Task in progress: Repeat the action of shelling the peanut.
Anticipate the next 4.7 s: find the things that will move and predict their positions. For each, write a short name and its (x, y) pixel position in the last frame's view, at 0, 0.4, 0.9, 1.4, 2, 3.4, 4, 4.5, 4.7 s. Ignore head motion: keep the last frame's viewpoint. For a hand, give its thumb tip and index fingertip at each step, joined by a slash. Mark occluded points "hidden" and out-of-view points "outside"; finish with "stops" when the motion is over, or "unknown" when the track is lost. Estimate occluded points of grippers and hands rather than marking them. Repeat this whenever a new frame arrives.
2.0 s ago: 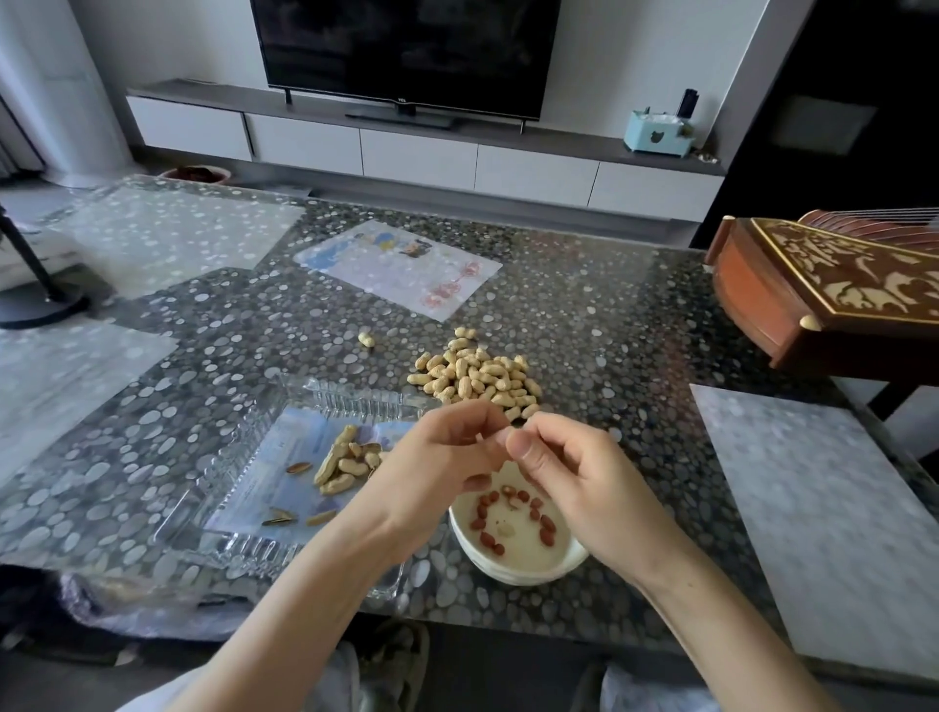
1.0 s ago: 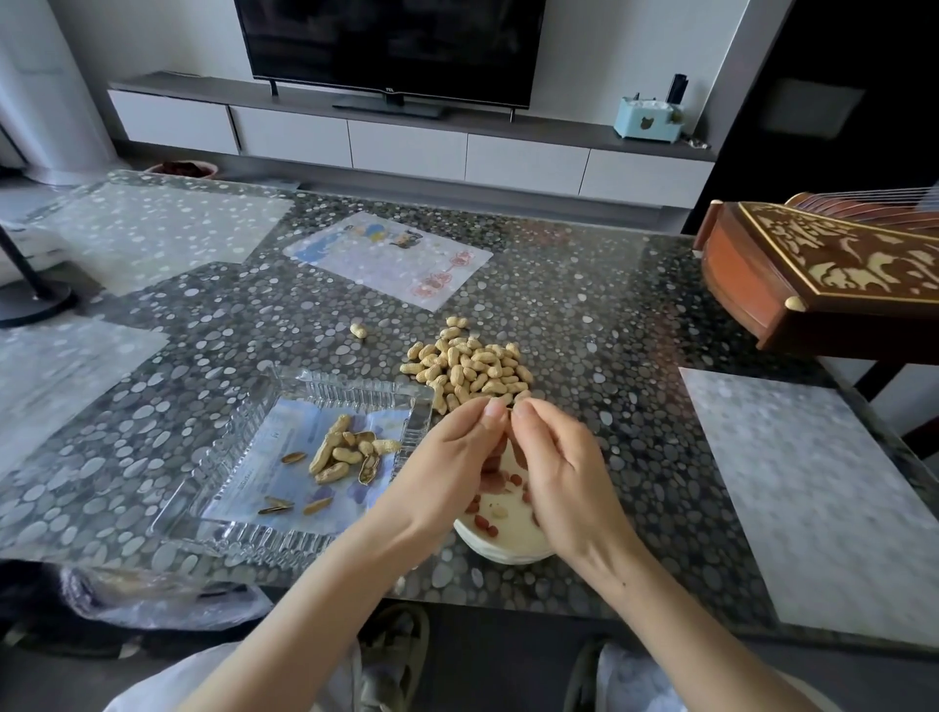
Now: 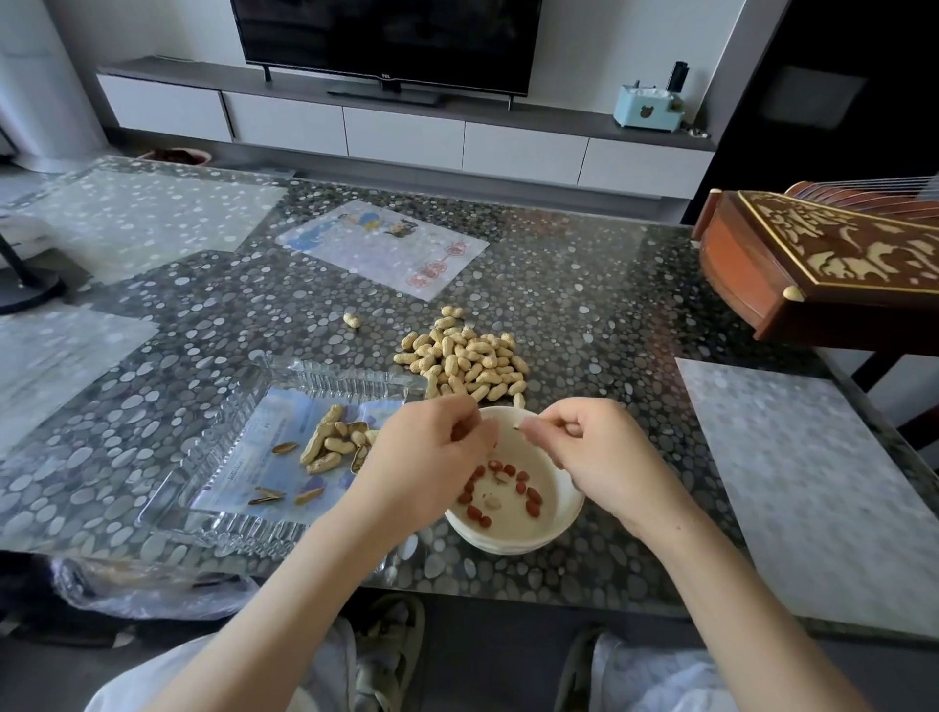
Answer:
peanut in shell: (514, 427) (489, 401) (420, 372) hidden hidden hidden hidden hidden hidden
peanut in shell: hidden hidden hidden (520, 389) (500, 379) (515, 396) (493, 403) (518, 388) (516, 396)
left hand: (494, 413)/(470, 450) (425, 385)/(416, 424) (327, 389)/(305, 417) (338, 385)/(326, 387) (496, 360)/(490, 397) (495, 369)/(481, 389) (506, 386)/(501, 398) (521, 367)/(526, 421) (510, 371)/(517, 420)
right hand: (515, 415)/(517, 441) (487, 409)/(487, 403) (431, 383)/(418, 362) (515, 390)/(537, 419) (514, 386)/(503, 386) (507, 384)/(504, 424) (488, 405)/(485, 441) (521, 386)/(514, 446) (525, 373)/(503, 434)

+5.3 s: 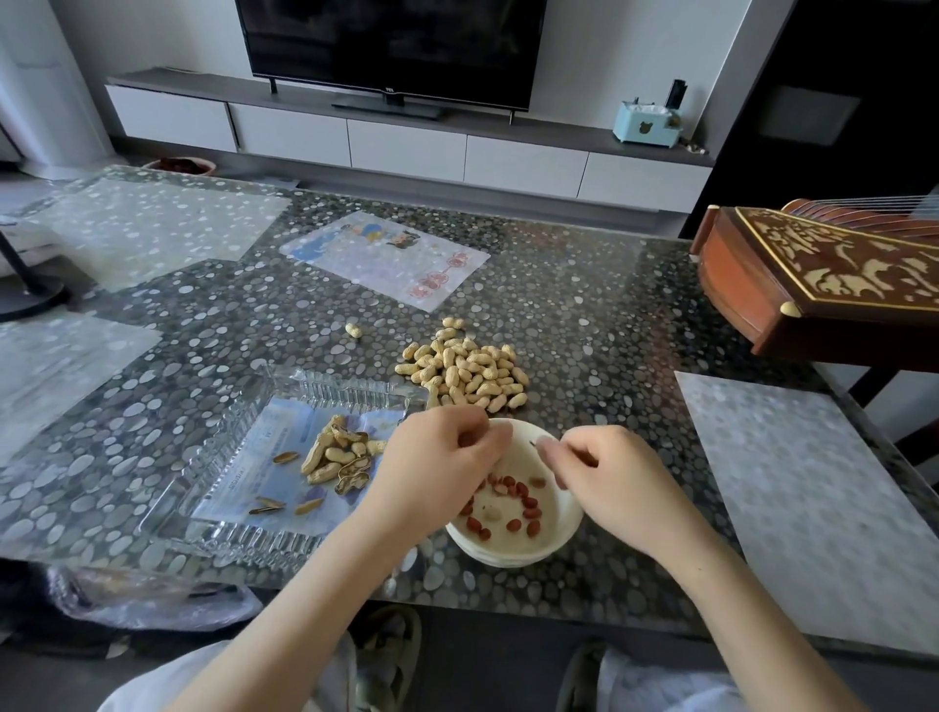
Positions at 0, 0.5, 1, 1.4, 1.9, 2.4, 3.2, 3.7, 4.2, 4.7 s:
peanut in shell: (534, 443) (469, 421) hidden hidden hidden hidden hidden hidden hidden hidden
peanut in shell: (518, 399) (518, 399) (518, 399) (509, 396) (483, 414) (506, 401) (494, 424) (503, 406) (520, 415) (530, 433)
left hand: (504, 416)/(482, 461) (360, 406)/(341, 434) (327, 392)/(305, 421) (350, 379)/(339, 410) (477, 394)/(474, 429) (495, 413)/(501, 434) (502, 409)/(508, 412) (505, 387)/(511, 440) (523, 392)/(521, 448) (516, 407)/(533, 458)
right hand: (534, 435)/(580, 488) (461, 425)/(458, 419) (496, 378)/(481, 381) (494, 407)/(496, 397) (474, 433)/(480, 415) (504, 405)/(481, 388) (477, 437)/(467, 425) (514, 395)/(498, 443) (533, 400)/(528, 467) (533, 413)/(528, 453)

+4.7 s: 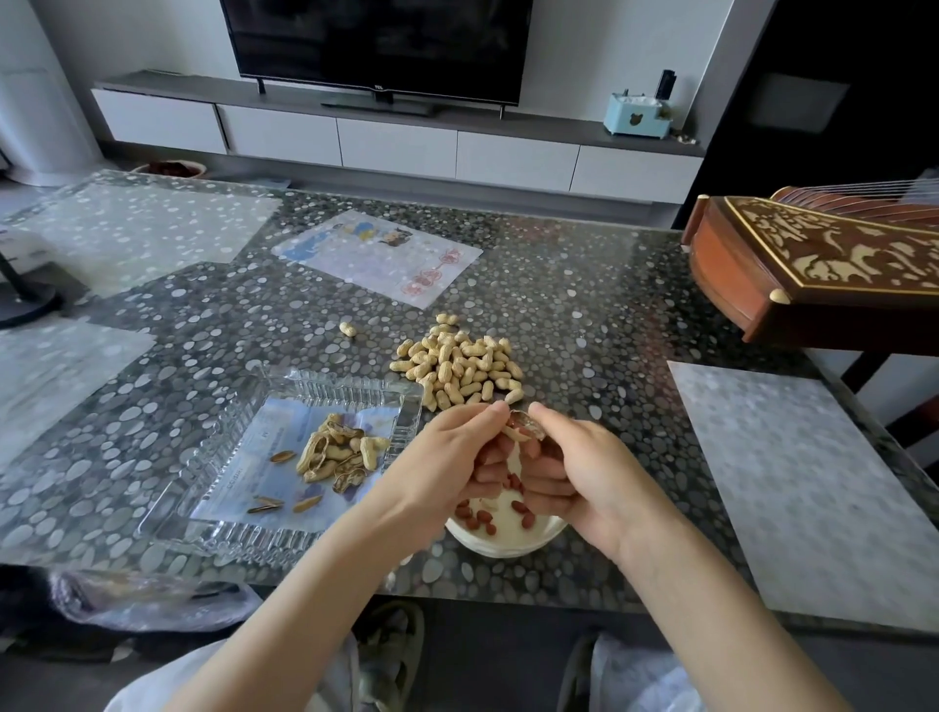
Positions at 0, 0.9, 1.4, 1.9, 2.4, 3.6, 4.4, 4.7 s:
peanut in shell: (522, 424) (389, 432) hidden hidden hidden hidden hidden hidden
peanut in shell: hidden hidden (501, 382) (504, 381) (468, 384) (483, 395) (484, 399) (486, 407)
left hand: (508, 400)/(525, 449) (303, 414)/(283, 436) (316, 380)/(294, 423) (358, 364)/(342, 401) (461, 376)/(464, 416) (472, 403)/(487, 403) (496, 381)/(481, 431) (496, 400)/(494, 436)
right hand: (526, 405)/(521, 444) (387, 426)/(386, 424) (519, 374)/(509, 370) (506, 374)/(510, 389) (454, 400)/(461, 374) (487, 380)/(475, 384) (479, 400)/(472, 436) (478, 407)/(476, 453)

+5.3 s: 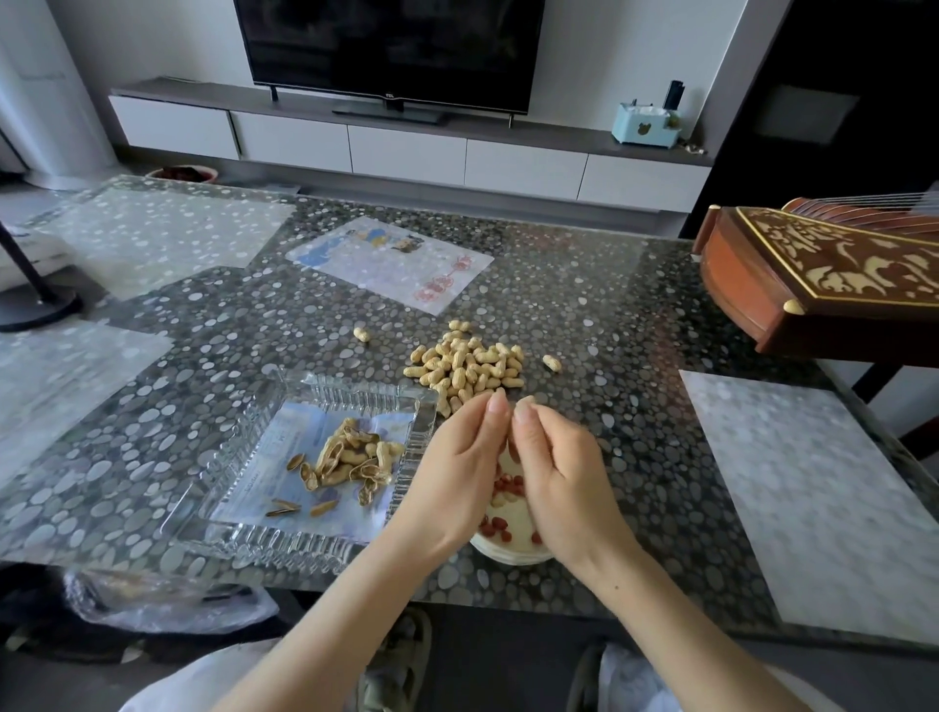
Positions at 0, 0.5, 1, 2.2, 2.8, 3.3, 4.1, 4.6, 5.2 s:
peanut in shell: (511, 411) (527, 435) (562, 408) hidden hidden hidden hidden hidden hidden
peanut in shell: (527, 401) (527, 401) (527, 401) (526, 402) (492, 407) (508, 419) (521, 420) (526, 437) (543, 426)
left hand: (513, 384)/(527, 423) (516, 411)/(524, 449) (511, 408)/(488, 455) (337, 369)/(307, 412) (486, 381)/(480, 423) (518, 393)/(503, 448) (518, 394)/(528, 441) (515, 404)/(511, 449) (492, 404)/(472, 449)
right hand: (519, 402)/(501, 449) (531, 415)/(535, 465) (568, 396)/(558, 439) (522, 406)/(521, 391) (461, 408)/(495, 406) (510, 407)/(502, 458) (529, 396)/(491, 436) (532, 412)/(506, 460) (539, 414)/(554, 460)

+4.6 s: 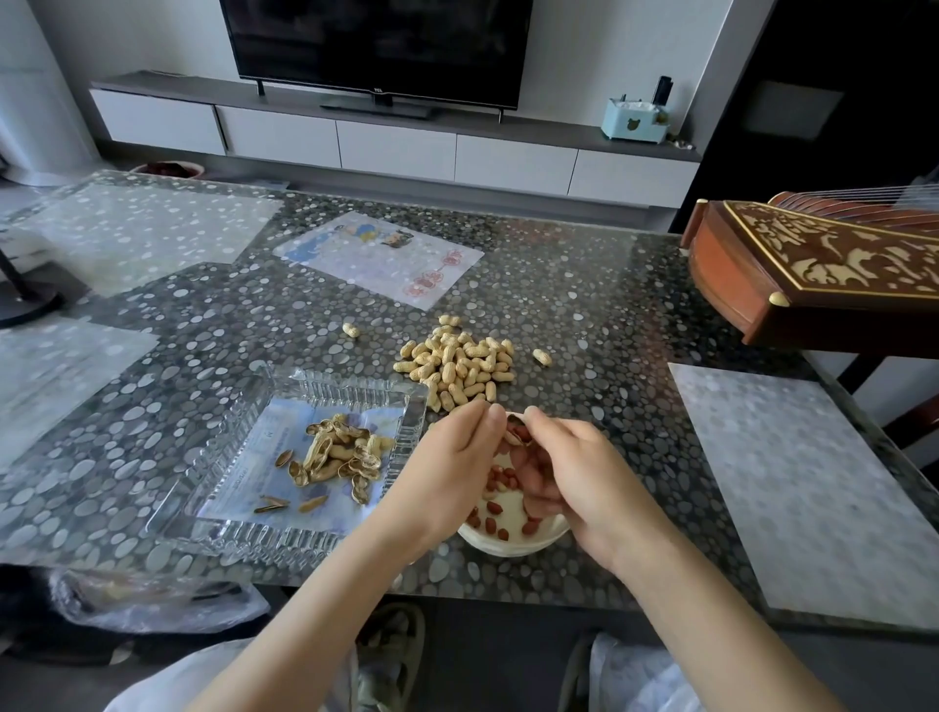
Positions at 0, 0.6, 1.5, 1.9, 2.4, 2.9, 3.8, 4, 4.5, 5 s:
peanut in shell: (515, 429) (532, 418) hidden hidden hidden hidden hidden hidden hidden hidden
peanut in shell: (541, 357) (541, 357) (541, 355) (535, 347) (477, 425) (493, 420) (503, 413) (505, 408) (527, 417) (553, 419)
left hand: (504, 396)/(500, 441) (481, 396)/(462, 442) (328, 371)/(313, 387) (367, 357)/(361, 376) (466, 402)/(470, 438) (493, 389)/(485, 442) (511, 394)/(507, 447) (510, 383)/(509, 441) (516, 387)/(507, 443) (504, 386)/(494, 438)
right hand: (521, 404)/(495, 452) (528, 406)/(544, 452) (544, 341)/(551, 343) (534, 341)/(530, 345) (458, 448)/(471, 419) (499, 415)/(493, 431) (500, 404)/(467, 440) (506, 402)/(488, 450) (540, 389)/(533, 459) (555, 408)/(556, 445)

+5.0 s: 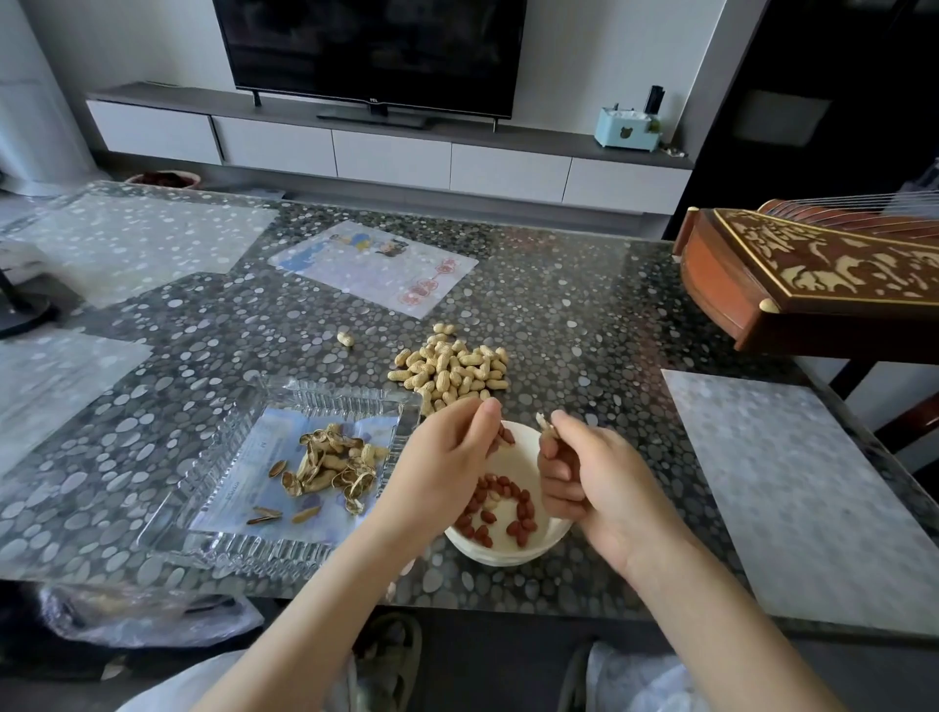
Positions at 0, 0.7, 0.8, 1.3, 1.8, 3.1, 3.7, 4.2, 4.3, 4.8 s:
peanut in shell: (546, 427) (479, 414) (425, 424) hidden hidden hidden hidden hidden hidden hidden
peanut in shell: hidden hidden hidden hidden (488, 370) (508, 402) (484, 418) (489, 413) (499, 409) (507, 430)
left hand: (497, 395)/(487, 447) (387, 400)/(358, 445) (345, 406)/(310, 442) (335, 376)/(288, 428) (358, 360)/(333, 415) (493, 423)/(500, 438) (483, 398)/(490, 420) (486, 397)/(499, 416) (493, 397)/(504, 416) (499, 412)/(504, 449)
right hand: (547, 417)/(548, 453) (488, 416)/(473, 411) (432, 423)/(419, 412) (500, 374)/(500, 387) (482, 380)/(491, 393) (514, 404)/(482, 385) (473, 422)/(476, 421) (494, 403)/(458, 435) (504, 399)/(463, 429) (524, 410)/(509, 476)

